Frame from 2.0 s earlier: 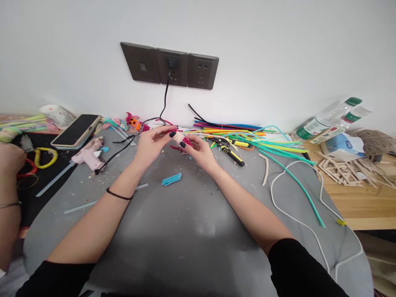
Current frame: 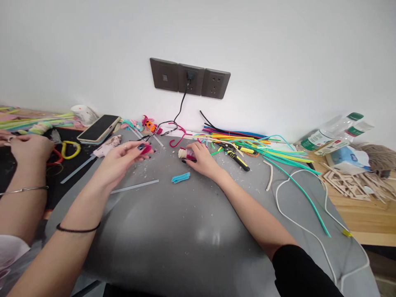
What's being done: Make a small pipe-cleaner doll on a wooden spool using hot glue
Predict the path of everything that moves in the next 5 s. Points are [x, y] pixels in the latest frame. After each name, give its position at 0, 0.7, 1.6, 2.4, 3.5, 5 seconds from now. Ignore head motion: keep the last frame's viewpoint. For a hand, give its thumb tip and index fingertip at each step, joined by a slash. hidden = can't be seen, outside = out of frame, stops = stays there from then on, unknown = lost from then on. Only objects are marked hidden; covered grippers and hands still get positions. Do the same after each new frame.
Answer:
cream and pink pipe-cleaner spool doll: [187, 154] [187, 156] [191, 155] [173, 154] [178, 156] [180, 160]
small magenta pipe-cleaner piece: [147, 150] [119, 180] [151, 162] stops
pink hot glue gun: [107, 148] [104, 149] [239, 58] [215, 139] [203, 139] [196, 139]
left hand: [146, 146]/[147, 145] [122, 184]/[121, 177] [185, 158]/[184, 150] [182, 155]/[179, 148] [180, 161]/[182, 152] [181, 164]/[182, 155]
right hand: [187, 158]/[184, 151] [100, 155]/[109, 141] [232, 84]/[230, 69] [209, 154]/[205, 150] [199, 155]/[211, 159] [194, 157]/[209, 157]

